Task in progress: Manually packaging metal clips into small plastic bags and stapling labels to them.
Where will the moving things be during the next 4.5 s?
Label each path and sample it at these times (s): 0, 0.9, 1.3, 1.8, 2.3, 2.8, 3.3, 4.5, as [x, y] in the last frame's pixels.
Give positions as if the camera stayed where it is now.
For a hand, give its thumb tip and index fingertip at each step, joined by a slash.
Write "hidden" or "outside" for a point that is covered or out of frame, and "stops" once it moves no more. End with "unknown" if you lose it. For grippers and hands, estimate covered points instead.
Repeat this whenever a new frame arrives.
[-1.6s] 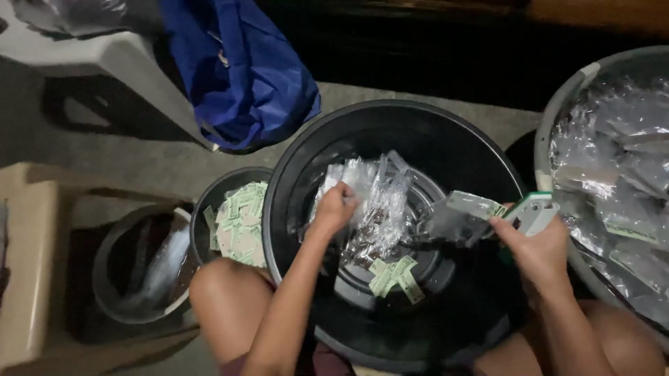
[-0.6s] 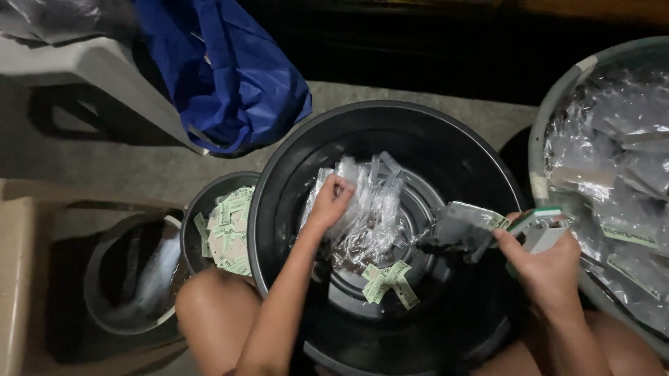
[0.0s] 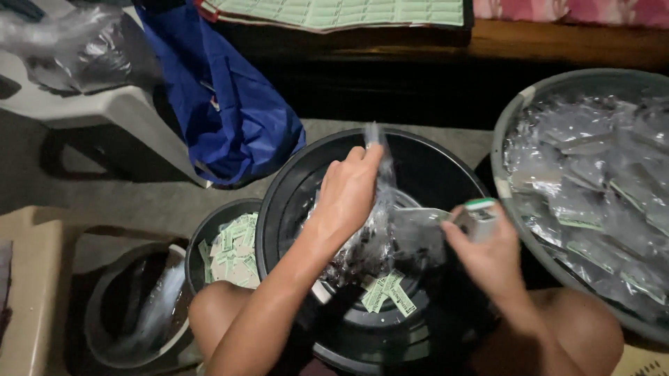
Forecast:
green and white stapler: [478, 218] [463, 220] [481, 223] [467, 224] [469, 212] [439, 185] [433, 185] [440, 230]
labeled bunch of clip bags: [418, 238] [400, 264] [408, 265] [395, 268] [390, 268] [401, 266] [414, 269] [399, 241]
left hand: [364, 179]/[374, 161] [410, 221]/[406, 218] [420, 231]/[425, 207] [414, 256]/[419, 238] [403, 238]/[387, 224] [419, 242]/[408, 228] [416, 240]/[404, 228] [426, 288]/[368, 203]
right hand: [441, 225]/[453, 213] [422, 238]/[440, 219] [430, 233]/[453, 218] [418, 234]/[440, 218] [424, 222]/[444, 214] [422, 167]/[431, 193] [413, 171]/[421, 190] [410, 241]/[428, 228]

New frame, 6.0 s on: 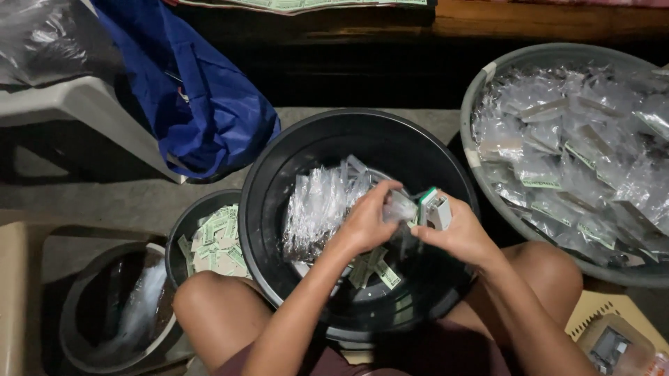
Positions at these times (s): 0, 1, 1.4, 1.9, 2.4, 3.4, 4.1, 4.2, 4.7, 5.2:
green and white stapler: [434, 210] [442, 219] [433, 229] [430, 232] [425, 243] [440, 214] [436, 203] [453, 187] [636, 100] [618, 172]
labeled bunch of clip bags: [400, 219] [384, 210] [390, 233] [387, 212] [385, 226] [394, 247] [408, 268] [418, 260] [550, 165] [648, 138]
left hand: [399, 225]/[402, 187] [352, 190]/[320, 162] [399, 262]/[406, 243] [388, 239]/[387, 222] [385, 225]/[362, 185] [363, 212]/[337, 179] [430, 267]/[421, 251] [433, 279]/[421, 264] [400, 300]/[404, 286] [370, 285]/[375, 278]
right hand: [412, 233]/[420, 215] [415, 235]/[424, 221] [415, 237]/[416, 230] [407, 244]/[415, 235] [403, 252]/[407, 243] [436, 229]/[431, 208] [428, 226]/[429, 202] [444, 218]/[447, 190] [608, 121]/[631, 96] [639, 184]/[631, 181]

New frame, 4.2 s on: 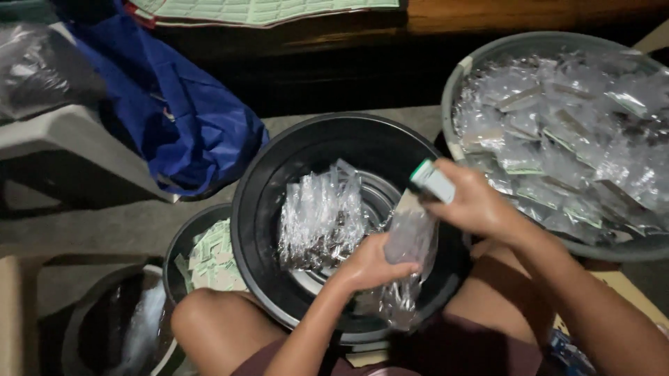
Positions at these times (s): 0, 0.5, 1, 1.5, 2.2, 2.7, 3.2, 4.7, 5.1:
green and white stapler: [432, 182] [597, 81] [593, 151] [625, 134] [601, 132] [463, 154] [401, 207] [426, 175] [441, 165]
labeled bunch of clip bags: [406, 256] [524, 152] [617, 117] [627, 102] hidden hidden hidden hidden hidden
green paper label: hidden hidden hidden [358, 256] [358, 256] [359, 263] [375, 221] [395, 190] [404, 179]
clear plastic bag of clips: hidden hidden hidden hidden hidden hidden hidden [323, 201] [308, 156]
left hand: [421, 273]/[410, 260] [395, 298]/[398, 284] [366, 286]/[370, 278] [359, 282]/[364, 271] [342, 266]/[340, 264] [380, 247]/[378, 244] [384, 225]/[376, 221] [323, 199]/[318, 201] [336, 162]/[310, 147]
right hand: [426, 212]/[427, 185] [574, 103]/[591, 78] [614, 161]/[606, 159] [610, 147]/[633, 136] [588, 158]/[609, 150] [429, 164]/[444, 154] [387, 221]/[395, 210] [409, 186]/[423, 179] [419, 180]/[436, 170]

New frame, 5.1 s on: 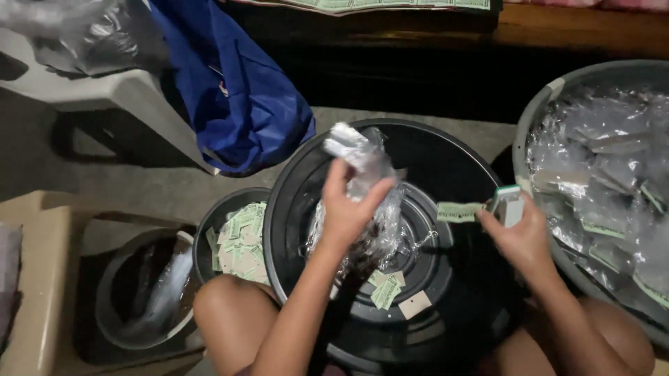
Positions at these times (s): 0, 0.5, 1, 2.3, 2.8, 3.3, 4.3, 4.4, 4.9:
green and white stapler: [507, 206] [548, 207] [495, 204] [476, 200] [531, 216] [515, 204] [536, 204] [512, 204] [491, 206]
green paper label: [460, 212] [480, 203] [444, 199] [438, 203] [460, 210] [443, 205] [436, 227] [441, 228] [434, 237]
clear plastic bag of clips: [361, 172] [395, 185] [401, 193] [415, 211] [423, 201] [447, 217] [429, 249] [434, 250] [432, 264]
left hand: [391, 185]/[365, 163] [399, 159]/[393, 164] [401, 160]/[404, 154] [424, 185]/[425, 161] [413, 166]/[415, 138] [422, 213]/[397, 166] [426, 232]/[421, 217] [439, 241]/[433, 227] [433, 243]/[429, 231]
right hand: [477, 216]/[500, 210] [508, 208]/[523, 196] [464, 203]/[481, 198] [453, 201]/[469, 195] [482, 212]/[501, 206] [462, 206]/[479, 201] [510, 185]/[532, 171] [495, 178]/[488, 184] [472, 200]/[480, 202]

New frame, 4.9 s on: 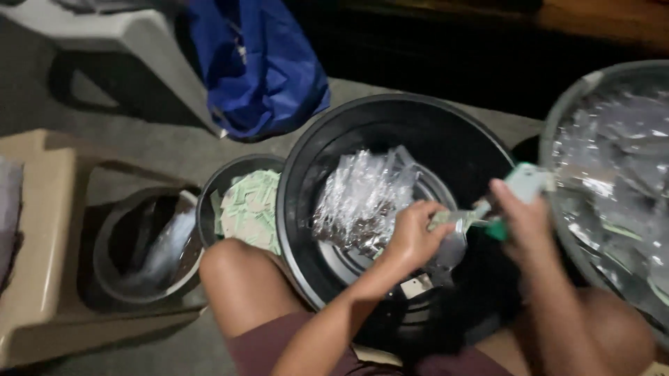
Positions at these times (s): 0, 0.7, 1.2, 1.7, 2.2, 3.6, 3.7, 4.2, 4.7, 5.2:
green and white stapler: [514, 193] [520, 176] [488, 181] [514, 151] [545, 181] [515, 197] [519, 193] [514, 195] [478, 169] [554, 193]
green paper label: [455, 218] [473, 177] [443, 187] [453, 156] [474, 176] [468, 197] [468, 193] [461, 196] [463, 194] [466, 192]
clear plastic bag of clips: [447, 245] [466, 194] [443, 208] [444, 189] [458, 209] [451, 212] [455, 208] [448, 214] [433, 201] [467, 232]
left hand: [452, 225]/[448, 213] [360, 196]/[354, 197] [378, 160]/[371, 159] [447, 188]/[418, 158] [475, 216]/[476, 183] [359, 182]/[365, 178] [351, 181]/[339, 175] [336, 173]/[333, 172] [427, 184]/[414, 177] [481, 205]/[498, 199]
right hand: [496, 185]/[502, 189] [489, 176]/[505, 172] [461, 190]/[485, 179] [472, 161]/[505, 149] [493, 184]/[515, 173] [488, 204]/[504, 193] [489, 199]/[505, 190] [483, 201]/[496, 192] [445, 173]/[468, 166] [490, 196]/[519, 181]

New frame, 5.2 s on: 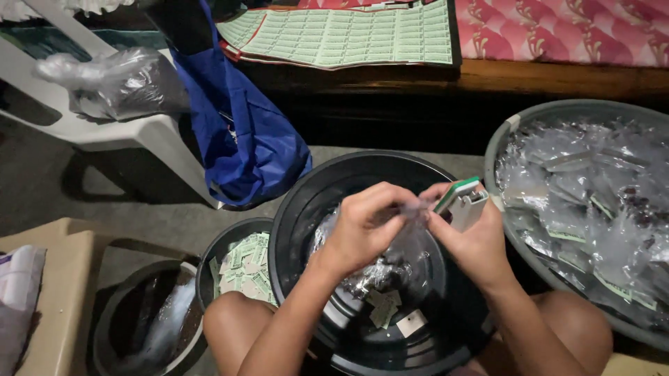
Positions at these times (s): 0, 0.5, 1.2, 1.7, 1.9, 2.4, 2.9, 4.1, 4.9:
green and white stapler: [463, 202] [464, 200] [444, 186] [447, 194] [462, 212] [425, 244] [439, 232] [443, 239] outside
green paper label: [417, 216] [409, 209] [408, 219] [408, 228] [401, 222] hidden hidden hidden hidden
clear plastic bag of clips: [408, 240] [396, 250] [401, 258] [405, 262] [395, 252] [404, 239] [399, 240] [419, 262] [665, 245]
left hand: [411, 216]/[418, 209] [403, 221]/[400, 205] [403, 229]/[394, 220] [401, 238]/[393, 226] [389, 228]/[372, 218] [403, 247]/[395, 211] [385, 230]/[384, 230] [437, 273]/[429, 241] [386, 282]/[382, 288]
right hand: [422, 212]/[439, 197] [421, 209]/[433, 205] [426, 173]/[437, 186] [433, 180]/[437, 192] [433, 220]/[443, 215] [426, 259]/[423, 235] [436, 245]/[435, 230] [442, 260]/[438, 233] outside

